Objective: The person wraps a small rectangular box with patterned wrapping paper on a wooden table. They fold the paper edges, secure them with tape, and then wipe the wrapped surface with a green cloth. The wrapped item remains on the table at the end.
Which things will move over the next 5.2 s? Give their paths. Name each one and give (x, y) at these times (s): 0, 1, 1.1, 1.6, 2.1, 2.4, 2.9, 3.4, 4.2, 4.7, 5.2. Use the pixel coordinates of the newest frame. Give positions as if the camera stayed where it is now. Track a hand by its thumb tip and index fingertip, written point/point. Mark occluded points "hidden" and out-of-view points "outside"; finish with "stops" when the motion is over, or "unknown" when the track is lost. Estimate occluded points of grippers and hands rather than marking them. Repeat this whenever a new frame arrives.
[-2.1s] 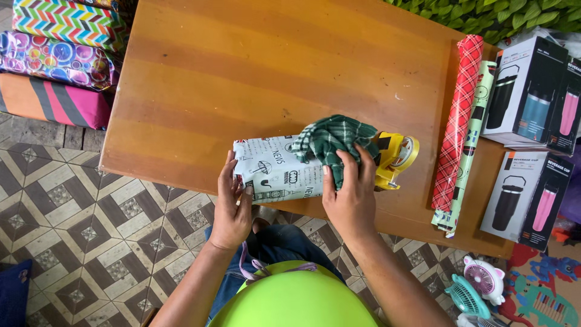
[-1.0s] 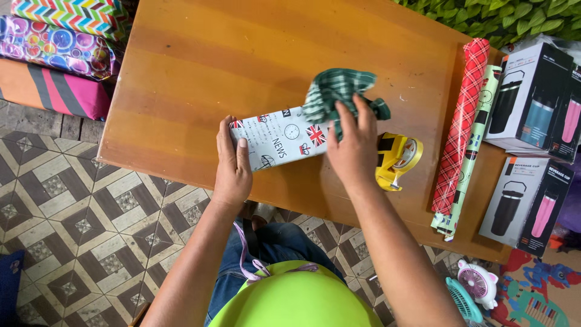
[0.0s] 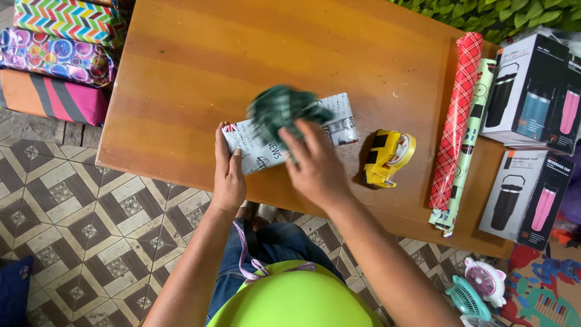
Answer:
box wrapped in London-print paper: (290, 134) (272, 118) (277, 119) (283, 120) (285, 119) (285, 130) (301, 158) (299, 157) (286, 151) (280, 171) (265, 132)
green plaid cloth: (285, 113) (340, 108) (290, 117) (331, 77) (320, 78) (267, 104) (347, 107) (322, 117) (392, 130) (326, 130) (390, 124)
left hand: (237, 153)/(221, 124) (256, 175)/(209, 132) (255, 162)/(210, 115) (260, 163)/(221, 117) (261, 166)/(223, 118) (266, 179)/(234, 138) (280, 204)/(266, 180) (272, 187)/(249, 150) (290, 187)/(259, 129) (286, 201)/(240, 141) (247, 128)/(252, 137)
right hand: (287, 156)/(284, 130) (339, 142)/(348, 119) (293, 155)/(290, 128) (328, 110)/(330, 81) (312, 119)/(309, 94) (270, 154)/(262, 126) (343, 135)/(346, 116) (321, 151)/(322, 128) (403, 159)/(410, 138) (327, 182)/(323, 153) (410, 149)/(409, 130)

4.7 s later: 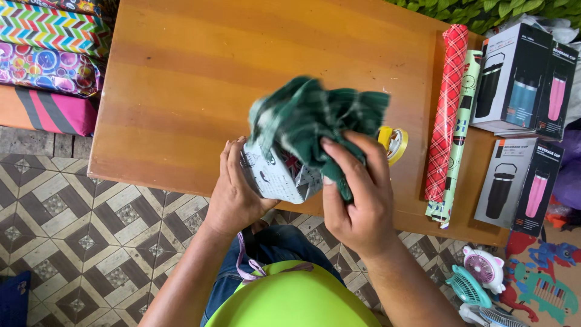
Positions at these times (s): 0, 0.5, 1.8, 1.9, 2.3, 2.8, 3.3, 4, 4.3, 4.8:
box wrapped in London-print paper: (275, 168) (259, 130) (277, 156) (278, 160) (274, 158) (275, 153) (279, 162) (303, 162) (317, 162) (310, 159)
green plaid cloth: (316, 123) (382, 115) (343, 116) (341, 115) (333, 122) (346, 130) (326, 143) (271, 149) (261, 139) (327, 132)
left hand: (283, 198)/(234, 140) (240, 127)/(247, 136) (282, 190)/(259, 128) (283, 191)/(259, 129) (283, 190)/(251, 131) (292, 173)/(296, 143) (285, 199)/(300, 176) (260, 194)/(232, 131) (266, 192)/(256, 138) (266, 189)/(242, 130)
right hand: (320, 175)/(314, 145) (402, 139)/(401, 121) (351, 141)/(354, 118) (338, 154)/(341, 127) (334, 165)/(332, 139) (333, 161)/(339, 138) (308, 177)/(323, 141) (263, 183)/(269, 143) (256, 172)/(259, 136) (306, 154)/(329, 128)

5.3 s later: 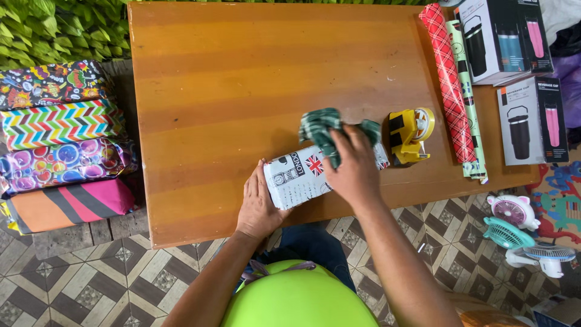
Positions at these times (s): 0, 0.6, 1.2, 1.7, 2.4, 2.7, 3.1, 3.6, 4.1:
box wrapped in London-print paper: (325, 169) (325, 166) (312, 169) (310, 166) (309, 168) (314, 170) (307, 158) (300, 170) (300, 167)
green plaid cloth: (332, 132) (292, 149) (369, 147) (276, 164) (278, 168) (352, 141) (269, 168) (296, 160) (281, 158)
left hand: (294, 205)/(259, 163) (292, 203)/(260, 163) (280, 178)/(245, 167) (254, 180)/(252, 167) (281, 210)/(241, 161) (286, 210)/(246, 161) (277, 197)/(251, 163) (258, 180)/(237, 170) (247, 183)/(238, 170)
right hand: (325, 156)/(334, 130) (295, 175)/(299, 146) (364, 177)/(376, 154) (277, 197)/(275, 168) (284, 200)/(280, 173) (340, 167)/(347, 142) (276, 202)/(269, 172) (297, 192)/(294, 166) (278, 193)/(277, 163)

